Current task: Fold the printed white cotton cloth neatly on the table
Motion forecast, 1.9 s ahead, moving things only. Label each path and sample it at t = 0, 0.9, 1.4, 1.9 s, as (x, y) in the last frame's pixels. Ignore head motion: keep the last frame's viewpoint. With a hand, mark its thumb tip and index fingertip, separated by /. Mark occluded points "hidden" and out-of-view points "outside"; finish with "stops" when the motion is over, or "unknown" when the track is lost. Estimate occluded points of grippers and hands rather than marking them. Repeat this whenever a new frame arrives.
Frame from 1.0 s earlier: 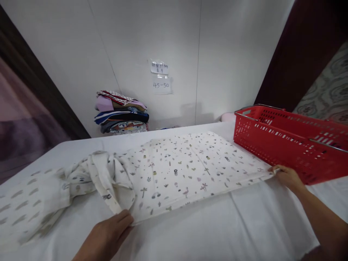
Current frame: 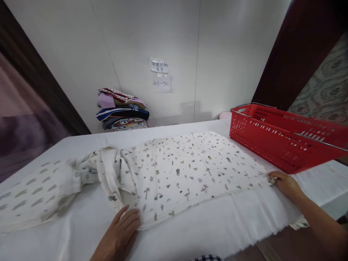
white cotton cloth with small prints: (175, 172) (170, 164) (175, 174) (177, 180)
left hand: (136, 225)/(143, 228) (118, 206)/(123, 203) (126, 227)/(126, 237) (129, 219)/(129, 225)

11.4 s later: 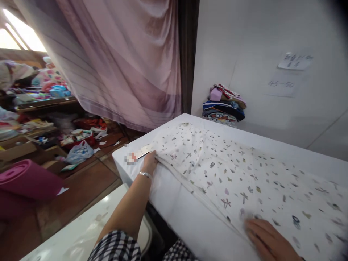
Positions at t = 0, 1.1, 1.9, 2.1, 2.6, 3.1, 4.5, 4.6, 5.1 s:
white cotton cloth with small prints: (245, 178) (244, 182) (254, 187) (255, 188) (259, 188) (260, 189) (276, 199) (276, 198) (274, 206)
left hand: (156, 151)/(155, 149) (165, 161)/(163, 155) (177, 177)/(183, 177) (177, 176)/(183, 176) (164, 163)/(165, 162) (168, 156)/(164, 160) (176, 173)/(181, 175) (177, 173)/(180, 175) (174, 175)/(176, 175)

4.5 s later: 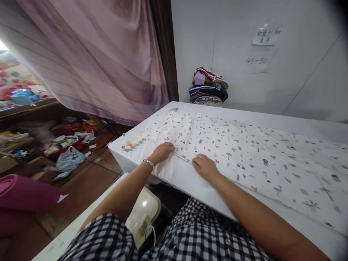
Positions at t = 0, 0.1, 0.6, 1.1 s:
white cotton cloth with small prints: (249, 149) (249, 148) (249, 154) (240, 151)
left hand: (172, 150)/(176, 151) (172, 150)/(175, 151) (170, 151)/(172, 152) (212, 170)/(214, 168)
right hand: (193, 162)/(194, 165) (194, 161)/(194, 165) (198, 165)/(195, 167) (271, 195)/(263, 190)

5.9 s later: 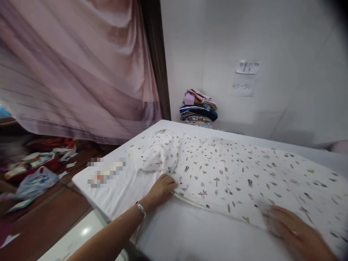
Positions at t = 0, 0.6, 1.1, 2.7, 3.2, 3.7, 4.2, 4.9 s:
white cotton cloth with small prints: (237, 174) (223, 171) (224, 169) (238, 178) (260, 184) (260, 183) (255, 184) (259, 184)
left hand: (168, 190)/(178, 187) (155, 179)/(155, 171) (143, 162)/(144, 161) (141, 144)/(137, 146) (212, 184)/(214, 179) (207, 189)/(215, 188) (203, 171)/(199, 172) (206, 168)/(211, 167)
right hand: (264, 222)/(257, 209) (182, 190)/(171, 183) (181, 195)/(175, 193) (180, 194)/(174, 191) unknown

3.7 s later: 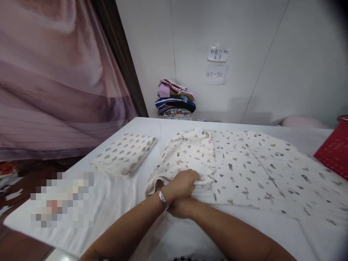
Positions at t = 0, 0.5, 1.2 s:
left hand: (193, 185)/(201, 182) (187, 167)/(184, 170) (190, 165)/(195, 162)

